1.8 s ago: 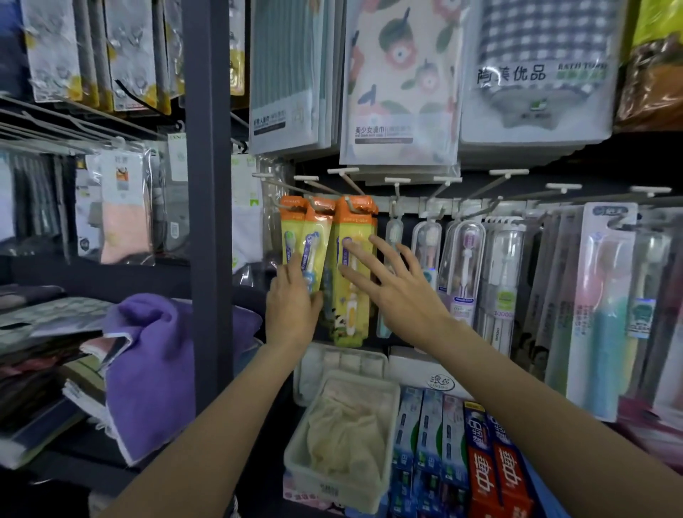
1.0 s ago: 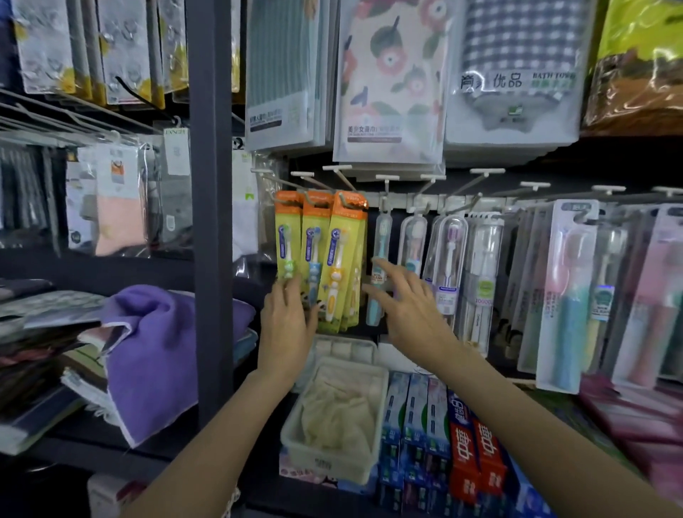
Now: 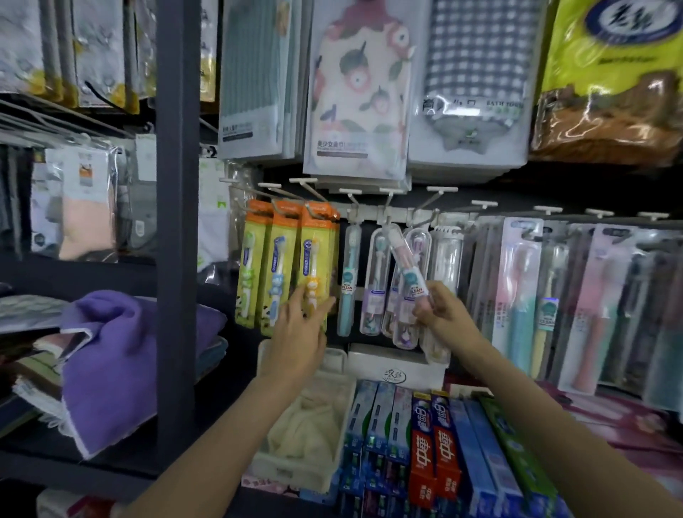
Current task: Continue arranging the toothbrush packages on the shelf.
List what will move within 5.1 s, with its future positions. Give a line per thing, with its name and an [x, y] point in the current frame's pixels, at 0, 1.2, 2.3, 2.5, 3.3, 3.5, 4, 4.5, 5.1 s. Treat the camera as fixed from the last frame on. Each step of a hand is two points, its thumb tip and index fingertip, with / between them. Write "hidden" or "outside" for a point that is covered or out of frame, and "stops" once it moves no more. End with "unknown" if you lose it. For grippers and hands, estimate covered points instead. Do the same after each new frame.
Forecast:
pink toothbrush in slim clear tube: [412, 280] [360, 280] [348, 283] stops
purple toothbrush in clear case: [412, 304] [412, 304] [407, 288] [426, 292] [413, 291] [411, 286] [396, 282] [381, 284] [381, 284]
left hand: [315, 326]/[330, 288] [282, 337]/[295, 292] [295, 356]/[307, 316] [308, 371]/[320, 328] [307, 355]/[316, 316] [305, 358]/[316, 318] [298, 362]/[309, 322] [358, 341]/[363, 301] [515, 335]/[490, 319]
right hand: [414, 304]/[410, 293] [353, 286]/[351, 293] [387, 315]/[410, 307] [409, 314]/[430, 301] [414, 337]/[422, 306] [398, 323]/[415, 299] [391, 318]/[409, 290] [492, 299]/[514, 269] [507, 384]/[512, 373]

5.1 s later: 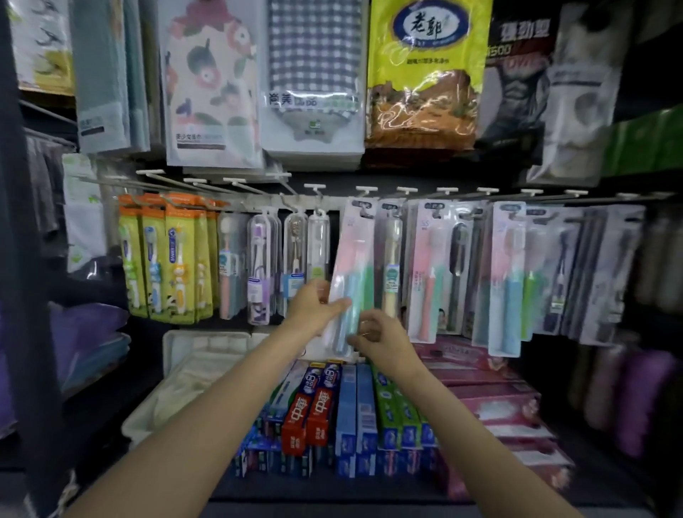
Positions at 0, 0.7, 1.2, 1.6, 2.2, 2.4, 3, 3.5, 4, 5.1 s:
cream toothbrush in slim clear tube: [392, 272] [399, 268] [381, 256] [251, 265] [218, 253] [220, 256] [216, 273] [226, 270] stops
white toothbrush in slim clear tube: hidden hidden [391, 270] [391, 270] [391, 270] [391, 270] [391, 270] [391, 270] [391, 270] [419, 270]
coral toothbrush on pink-teal card: [430, 271] [430, 271] [430, 271] [430, 271] [430, 271] [430, 271] [430, 271] [430, 271] [415, 268] [434, 256]
left hand: [349, 296]/[338, 285] [336, 293]/[331, 283] [321, 313]/[315, 306] [201, 311]/[206, 303] [171, 316]/[178, 305] [169, 315]/[175, 305] [153, 338]/[159, 330] [302, 317]/[302, 301] [377, 327]/[380, 297] [344, 329]/[360, 324]
right hand: [347, 338]/[353, 329] [387, 301]/[394, 296] [384, 284]/[389, 279] [260, 281]/[265, 278] [227, 269]/[224, 268] [227, 271]/[226, 272] [222, 299]/[229, 308] [425, 299]/[427, 291] [420, 293]/[454, 283] [409, 289]/[414, 274]

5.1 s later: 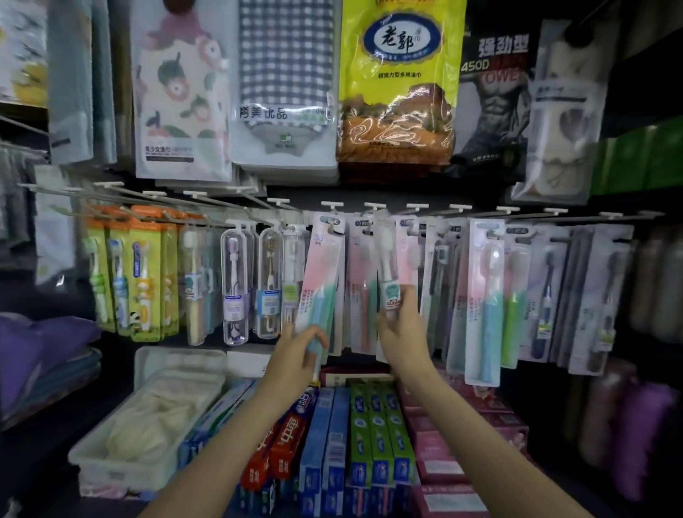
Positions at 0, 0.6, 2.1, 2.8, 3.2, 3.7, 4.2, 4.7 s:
blue toothbrush on pink-teal card: [319, 288] [319, 292] [319, 292] [308, 286] [309, 289] [306, 286] [296, 287] [322, 297]
white toothbrush in slim clear tube: [391, 290] [214, 289] [177, 289] stops
pink toothbrush on pink-teal card: [362, 286] [362, 286] [362, 286] [377, 295] [387, 292] [369, 288] [360, 275] [360, 275]
left hand: [312, 352]/[327, 347] [206, 277]/[214, 281] [267, 311]/[286, 280] [291, 321]/[300, 323] [292, 325]/[303, 326] [285, 318]/[285, 305] [275, 313]/[273, 293] [311, 332]/[305, 306]
right hand: [379, 311]/[384, 296] [205, 324]/[212, 286] [354, 300]/[376, 287] [400, 325]/[398, 305] [422, 319]/[412, 311] [390, 340]/[383, 325] [319, 331]/[325, 320] [336, 362]/[324, 341]

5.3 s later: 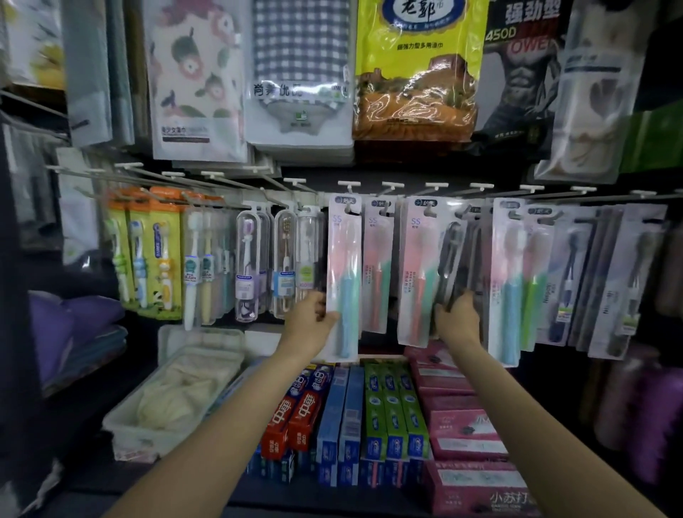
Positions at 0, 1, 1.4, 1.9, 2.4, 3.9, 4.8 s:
blue toothbrush on pink-teal card: [344, 278] [337, 273] [353, 271] [365, 267] [338, 271] stops
green toothbrush on pink-teal card: [535, 280] [535, 280] [535, 280] [535, 280] [535, 280] [530, 278] [589, 273]
blue toothbrush on pink-teal card: [507, 282] [507, 282] [507, 282] [507, 282] [506, 282] [479, 277] [484, 277]
left hand: [336, 308]/[329, 296] [304, 306]/[304, 297] [283, 308]/[283, 299] [320, 309]/[320, 300] [386, 285]/[389, 271] [457, 320]/[457, 321] [461, 319]/[457, 320]
right hand: [441, 307]/[463, 290] [351, 285]/[362, 257] [337, 288]/[366, 273] [362, 299]/[385, 278] [495, 294]/[534, 282] [516, 312]/[541, 306] [633, 327]/[625, 283]

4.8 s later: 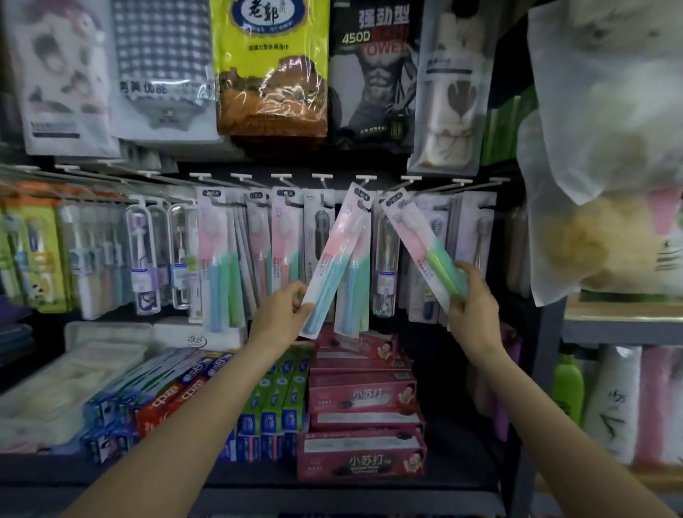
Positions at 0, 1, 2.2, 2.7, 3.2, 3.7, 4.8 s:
green toothbrush on pink-teal card: [427, 254] [329, 267] [309, 266] [310, 266] [316, 248] stops
blue toothbrush on pink-teal card: [336, 261] [358, 260] stops
teal toothbrush in clear case: [386, 267] [386, 267] [408, 272] [397, 270] [371, 279] [128, 315] [154, 262]
left hand: [313, 299]/[307, 301] [332, 251]/[320, 237] [305, 261]/[306, 239] [305, 260]/[306, 237] [301, 283]/[303, 273] [99, 275]/[98, 267] [50, 295]/[58, 280]
right hand: [458, 300]/[455, 262] [343, 300]/[339, 272] [398, 266]/[410, 260] [386, 267]/[407, 261] [346, 277]/[378, 259] [109, 328]/[122, 280] [155, 270]/[180, 237]

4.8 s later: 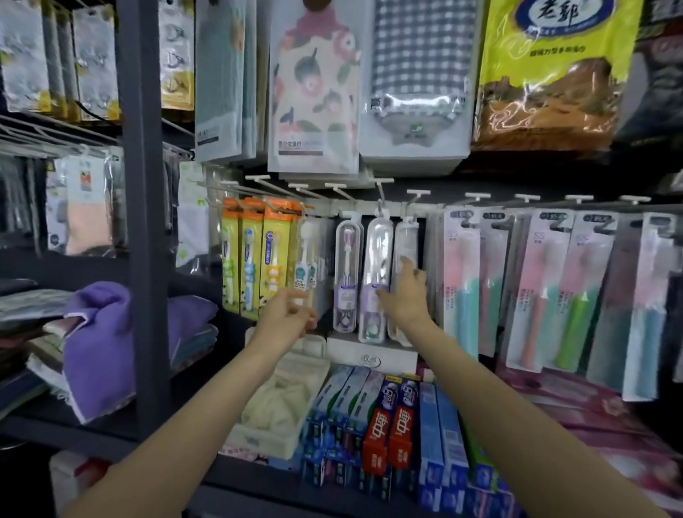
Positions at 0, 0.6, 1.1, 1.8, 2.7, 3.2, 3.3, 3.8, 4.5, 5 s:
blue toothbrush on pink-teal card: [648, 307] [648, 307] [615, 292] [613, 289] [615, 290] [626, 292] [621, 292] [650, 302] outside outside
teal toothbrush in clear case: [376, 280] [395, 277] stops
blue toothbrush on pink-teal card: hidden hidden [675, 292] [636, 285] outside outside [667, 297] outside outside hidden
left hand: [304, 309]/[309, 295] [594, 306]/[574, 277] [594, 322]/[586, 320] [587, 319]/[572, 323] [591, 320]/[576, 321] [593, 321]/[596, 328] [594, 323]/[587, 326] [577, 324]/[585, 314] [606, 317]/[605, 304] [637, 322]/[623, 325]
right hand: [381, 289]/[400, 254] [639, 312]/[667, 290] [595, 350]/[584, 325] [614, 323]/[628, 313] outside outside outside [649, 323]/[646, 298] outside outside

